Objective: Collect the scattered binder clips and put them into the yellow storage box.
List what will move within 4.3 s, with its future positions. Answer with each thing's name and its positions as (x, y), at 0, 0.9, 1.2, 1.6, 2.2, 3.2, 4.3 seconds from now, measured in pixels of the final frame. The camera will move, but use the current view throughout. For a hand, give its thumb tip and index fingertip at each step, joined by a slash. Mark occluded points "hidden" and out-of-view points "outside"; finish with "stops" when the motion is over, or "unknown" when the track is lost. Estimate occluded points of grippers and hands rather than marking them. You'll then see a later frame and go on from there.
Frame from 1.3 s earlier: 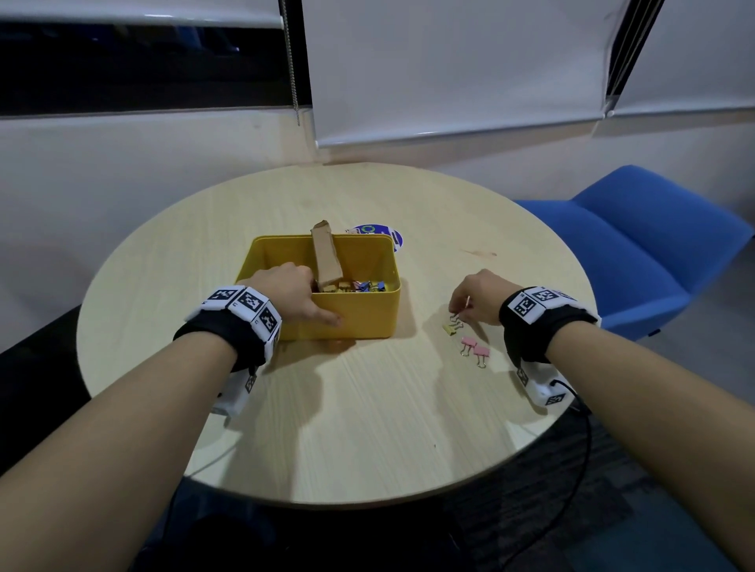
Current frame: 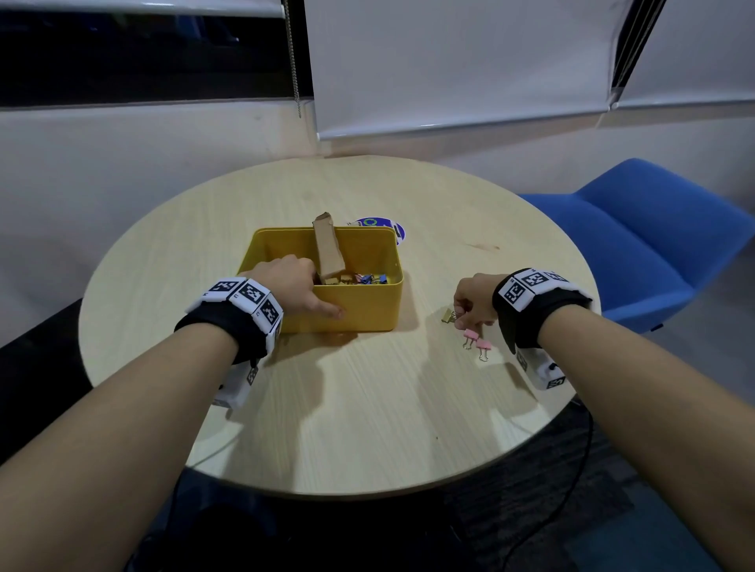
yellow binder clip: (448, 316) (410, 249) (350, 237) hidden hidden hidden hidden
blue binder clip: hidden hidden (486, 301) (486, 301) (487, 300) (487, 321) (475, 320)
left hand: (347, 313)/(313, 290) (347, 313)/(313, 288) (347, 311)/(313, 287) (346, 313)/(313, 289) (366, 318)/(331, 293) (370, 316)/(337, 292) (370, 316)/(337, 291)
right hand: (457, 323)/(466, 319) (412, 260)/(420, 256) (359, 232)/(366, 227) (461, 242)/(447, 246) (482, 312)/(484, 305) (478, 355)/(468, 328) (471, 349)/(466, 341)

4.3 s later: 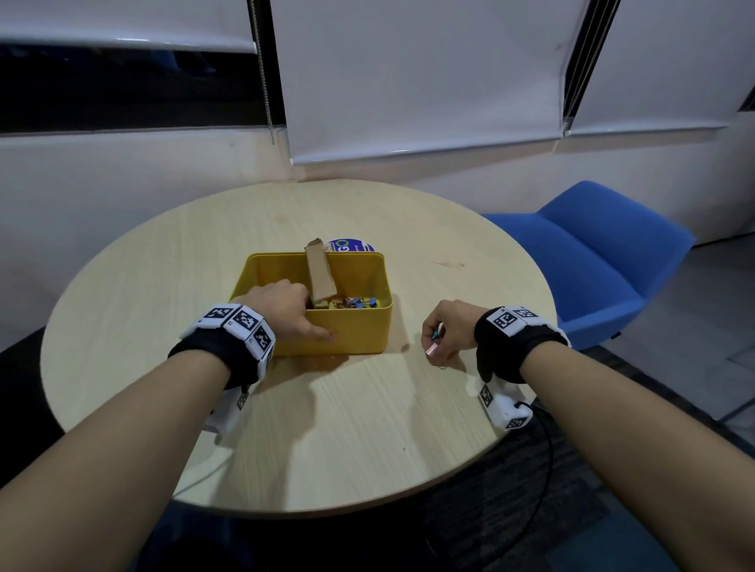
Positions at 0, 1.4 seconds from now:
left hand: (339, 334)/(308, 311) (336, 325)/(284, 318)
right hand: (438, 362)/(432, 354) (343, 259)/(348, 258)

